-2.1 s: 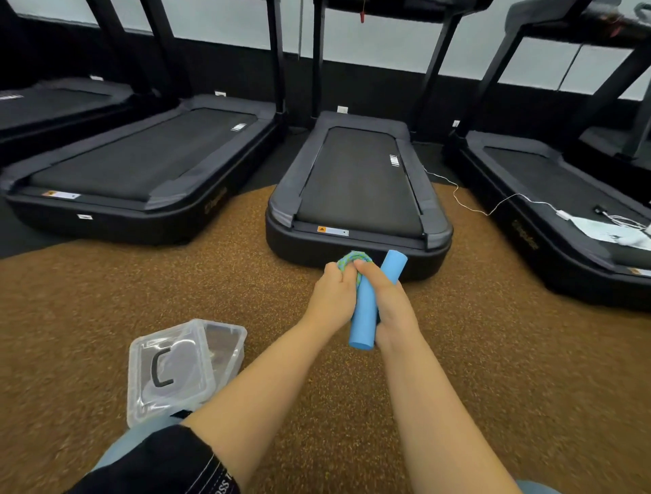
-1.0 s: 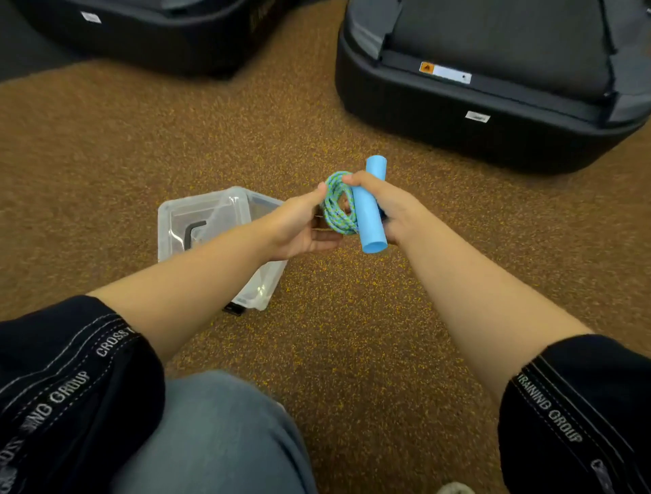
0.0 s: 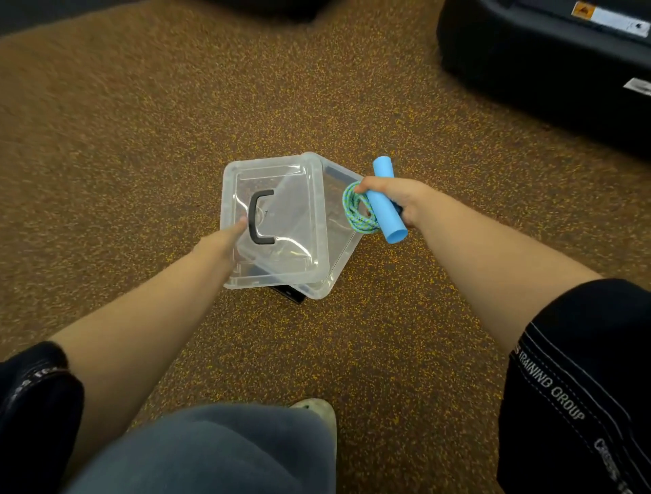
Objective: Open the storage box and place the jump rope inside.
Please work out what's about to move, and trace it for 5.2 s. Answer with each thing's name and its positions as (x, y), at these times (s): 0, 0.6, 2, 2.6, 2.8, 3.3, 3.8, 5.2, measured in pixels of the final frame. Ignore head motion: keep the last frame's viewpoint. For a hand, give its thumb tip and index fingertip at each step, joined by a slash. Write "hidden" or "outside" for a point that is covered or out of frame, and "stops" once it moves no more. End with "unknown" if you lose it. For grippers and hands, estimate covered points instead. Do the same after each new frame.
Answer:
jump rope with blue handles and green cord: (375, 205) (432, 214) (620, 464) (617, 482) outside (637, 395) (490, 353) (476, 339)
clear plastic lid with black handle: (275, 221) (339, 214) outside outside (645, 327) (577, 300) (451, 258) (471, 249)
clear plastic storage box with black latches: (307, 229) (350, 232) (532, 360) stops
left hand: (255, 211)/(234, 243) (299, 213)/(272, 233) (523, 265)/(488, 261) (486, 260)/(476, 275) (474, 249)/(466, 269) (426, 234)/(415, 263) (348, 229)/(340, 264) (352, 214)/(344, 245)
right hand: (356, 191)/(367, 195) (409, 196)/(418, 204) (592, 426)/(588, 437) (587, 441)/(589, 457) (628, 428)/(630, 444) (592, 373)/(600, 362) (471, 366)/(472, 337) (472, 338)/(471, 309)

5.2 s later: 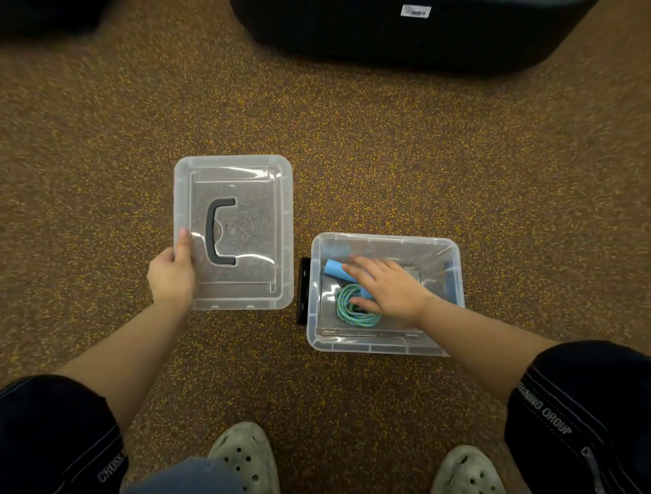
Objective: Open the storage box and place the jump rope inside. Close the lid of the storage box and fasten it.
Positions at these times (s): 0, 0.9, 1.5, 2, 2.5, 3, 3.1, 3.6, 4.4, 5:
clear plastic lid with black handle: (234, 232) (390, 289) (395, 284) (384, 283) (384, 290) stops
left hand: (181, 229)/(195, 262) (388, 224)/(364, 206) (342, 235)/(308, 223) (332, 243)/(299, 226) (324, 241)/(298, 231) (312, 241)/(293, 268) (310, 249)/(294, 272) (320, 265)/(321, 291) (320, 271)/(322, 287) (333, 271)/(286, 258)
right hand: (351, 298)/(348, 269) (465, 257)/(467, 228) (478, 278)/(480, 254) (459, 275)/(462, 255) (462, 284)/(464, 265) (464, 268)/(469, 266) (464, 267)/(467, 266) (452, 274)/(440, 286) (451, 271)/(445, 281) (454, 271)/(472, 274)

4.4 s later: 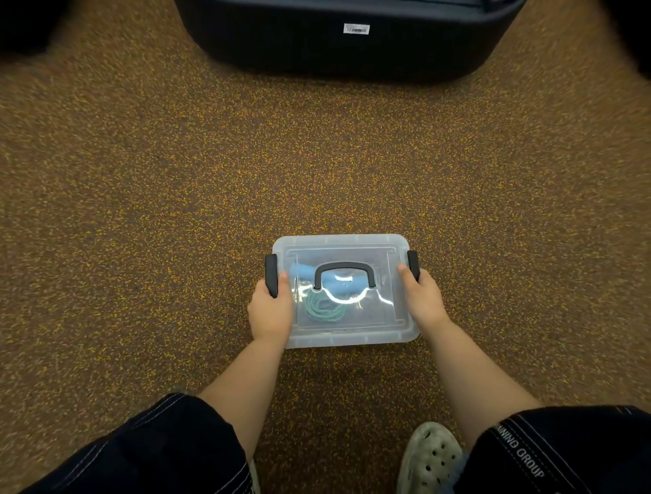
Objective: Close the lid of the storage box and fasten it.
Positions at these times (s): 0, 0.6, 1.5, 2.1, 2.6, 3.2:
jump rope with blue handles and green cord: (329, 290) (329, 290) (326, 289) (239, 253) (174, 270) (175, 271)
clear plastic lid with black handle: (344, 290) (343, 290) (338, 288) (247, 246) (163, 262) (163, 261)
clear plastic storage box with black latches: (344, 294) (344, 294) (337, 295) (240, 254) (155, 266) (155, 263)
left hand: (282, 274)/(285, 288) (293, 272)/(248, 263) (269, 257)/(259, 278) (140, 250)/(186, 279) (93, 310)/(145, 313) (91, 306)/(138, 307)
right hand: (401, 264)/(397, 273) (403, 264)/(422, 265) (396, 252)/(408, 262) (270, 176)/(287, 174) (164, 191)/(152, 177) (159, 186)/(145, 171)

